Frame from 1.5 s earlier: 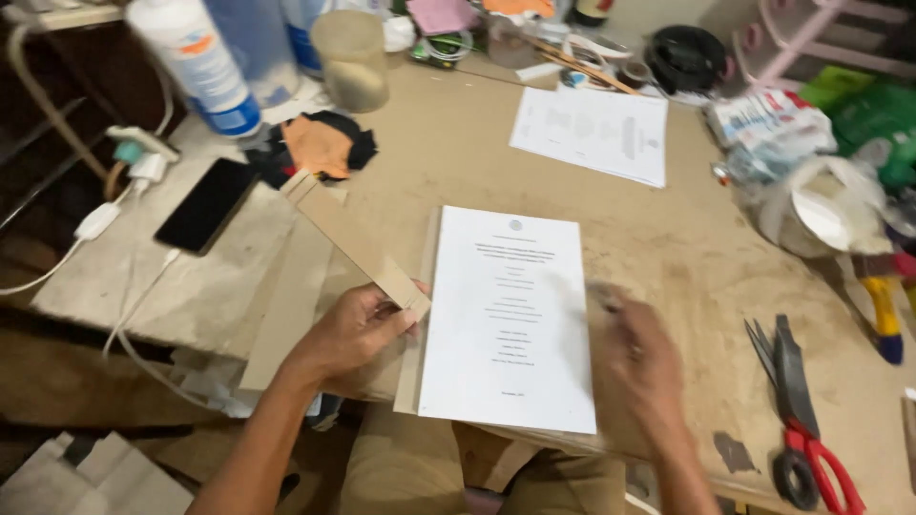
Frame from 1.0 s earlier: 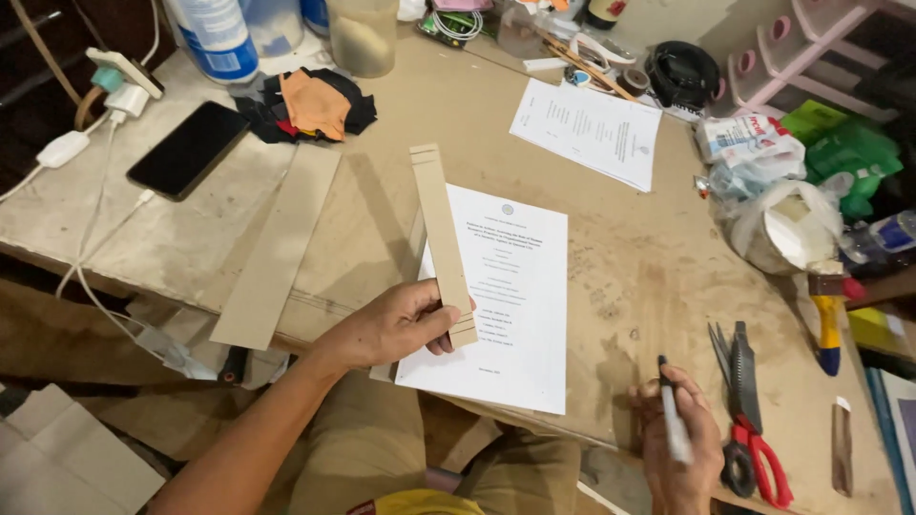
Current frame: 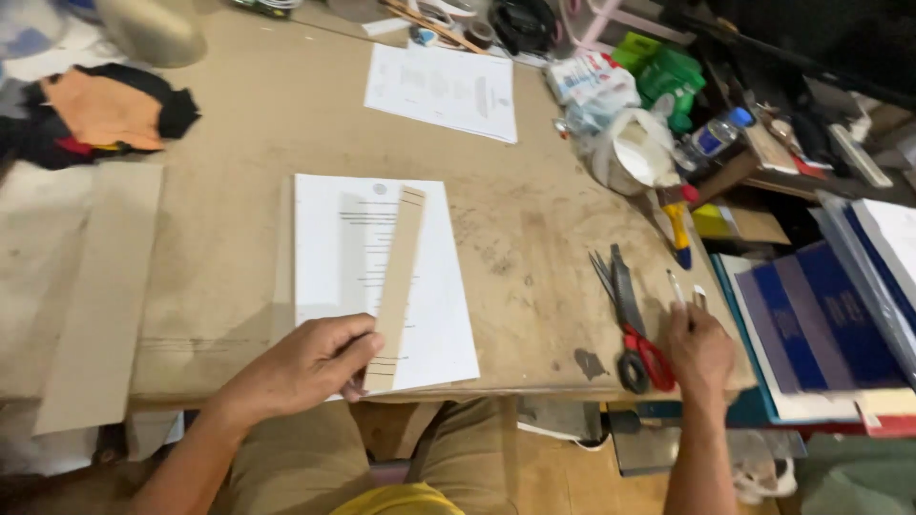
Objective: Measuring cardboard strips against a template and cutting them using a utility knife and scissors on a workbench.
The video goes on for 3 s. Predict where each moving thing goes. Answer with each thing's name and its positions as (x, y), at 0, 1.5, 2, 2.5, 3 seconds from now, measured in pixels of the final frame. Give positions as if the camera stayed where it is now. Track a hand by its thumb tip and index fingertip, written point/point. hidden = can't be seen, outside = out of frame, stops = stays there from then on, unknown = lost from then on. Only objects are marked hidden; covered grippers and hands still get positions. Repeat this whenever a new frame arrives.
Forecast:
narrow cardboard template with pen marks: (395, 289) (498, 355) (517, 385) (506, 395) (533, 340)
white pen with black cap: (677, 293) (678, 314) stops
thick stack of printed pages: (381, 282) (389, 273) (380, 256) (397, 282) (426, 253)
left hand: (381, 341)/(355, 370) (341, 276)/(337, 244) (350, 307)/(321, 246) (412, 336)/(381, 291) (384, 329)/(375, 286)
right hand: (679, 305)/(679, 332) (468, 346)/(479, 314) (498, 345)/(504, 363) (480, 356)/(484, 364) (513, 298)/(509, 287)

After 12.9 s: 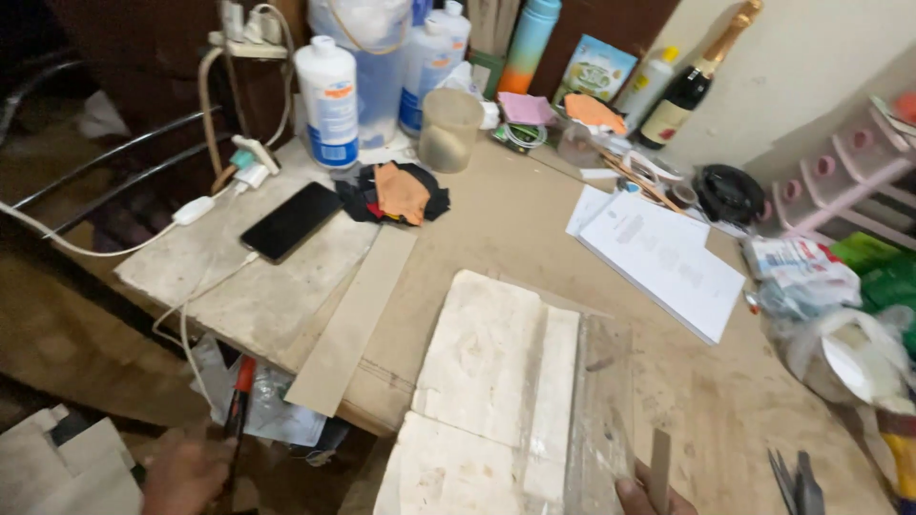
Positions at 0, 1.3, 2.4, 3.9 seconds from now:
narrow cardboard template with pen marks: hidden outside outside (599, 457)
plain cardboard strip: (355, 318) (329, 254) (562, 394) (562, 366)
left hand: (232, 440)/(205, 423) (340, 313)/(330, 281) outside/(549, 463) (505, 495)/(546, 452)

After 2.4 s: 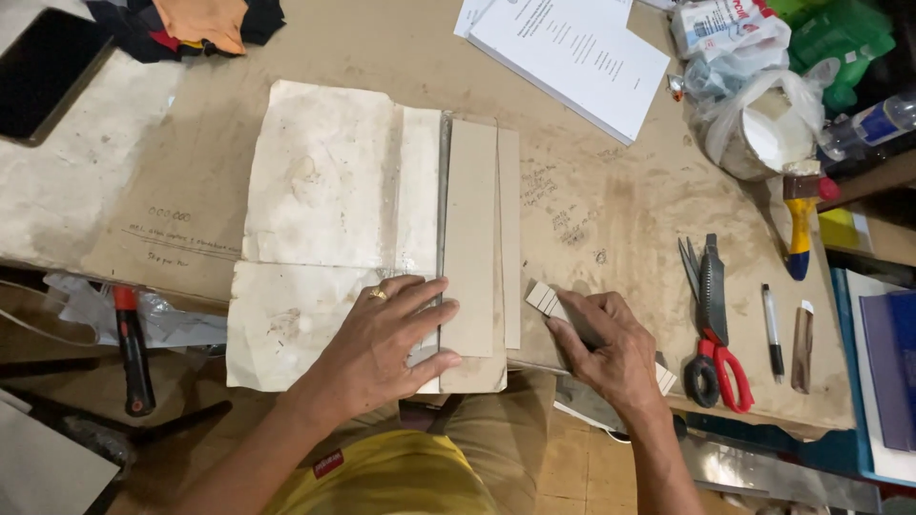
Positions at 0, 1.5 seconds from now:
narrow cardboard template with pen marks: (600, 339) (500, 292)
plain cardboard strip: (469, 237) (451, 205)
left hand: (453, 361)/(453, 310) (411, 350)/(444, 301)
right hand: (553, 325)/(559, 295) (481, 300)/(483, 257)

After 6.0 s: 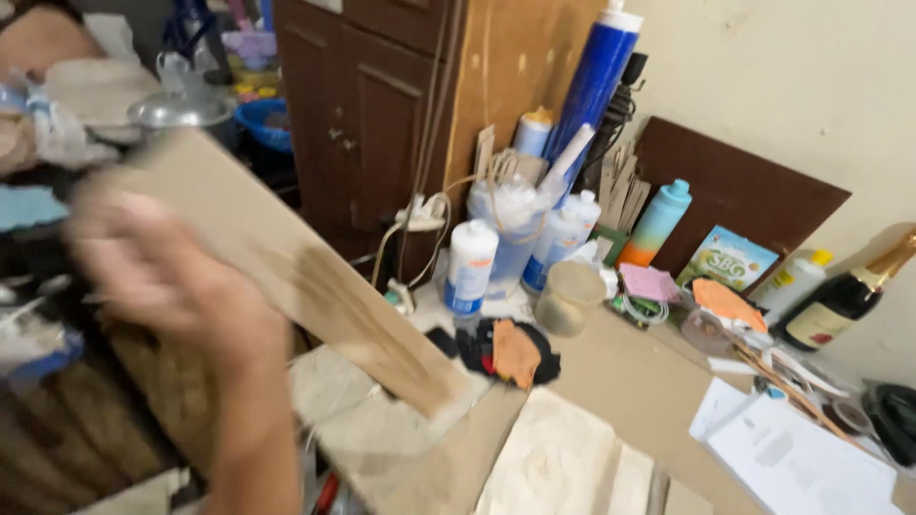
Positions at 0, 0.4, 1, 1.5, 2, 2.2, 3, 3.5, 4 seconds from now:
stained cardboard strip: (293, 272) (486, 473) outside outside outside outside outside outside outside
left hand: (117, 217)/(125, 201) (389, 362)/(397, 347) (473, 428)/(481, 407) outside/(562, 461) outside outside outside outside outside

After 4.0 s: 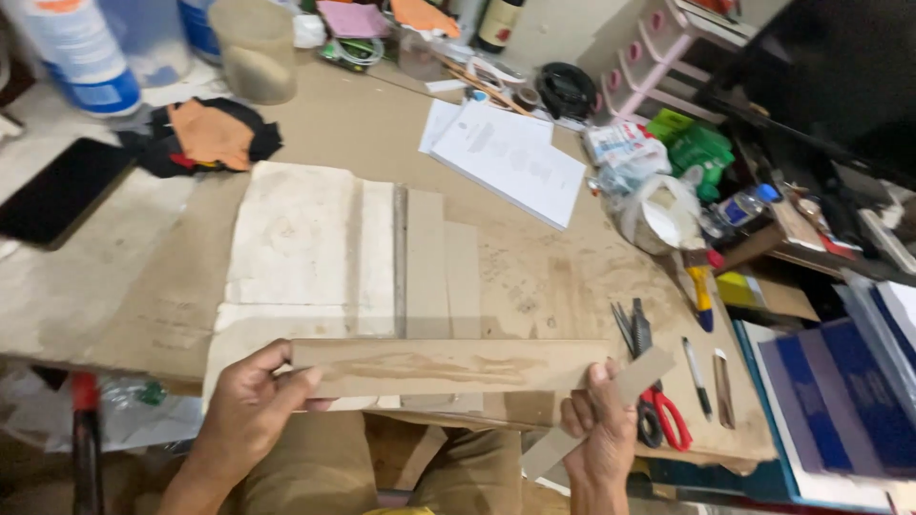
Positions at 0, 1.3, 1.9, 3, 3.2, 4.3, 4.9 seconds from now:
narrow cardboard template with pen marks: (598, 412) (499, 433) (482, 357) (457, 355) (460, 359) (491, 346) (503, 358)
stained cardboard strip: (452, 366) (328, 314) (384, 346) (395, 345) (400, 347) (371, 307) (389, 269)
left hand: (321, 373)/(328, 384) (346, 364)/(302, 322) (366, 345)/(379, 344) (379, 363)/(394, 363) (383, 361)/(395, 368) (363, 328)/(341, 301) (373, 292)/(362, 250)
right hand: (593, 371)/(606, 374) (469, 456)/(480, 401) (457, 369)/(458, 344) (445, 365)/(439, 333) (444, 371)/(440, 341) (484, 355)/(479, 330) (467, 370)/(458, 348)

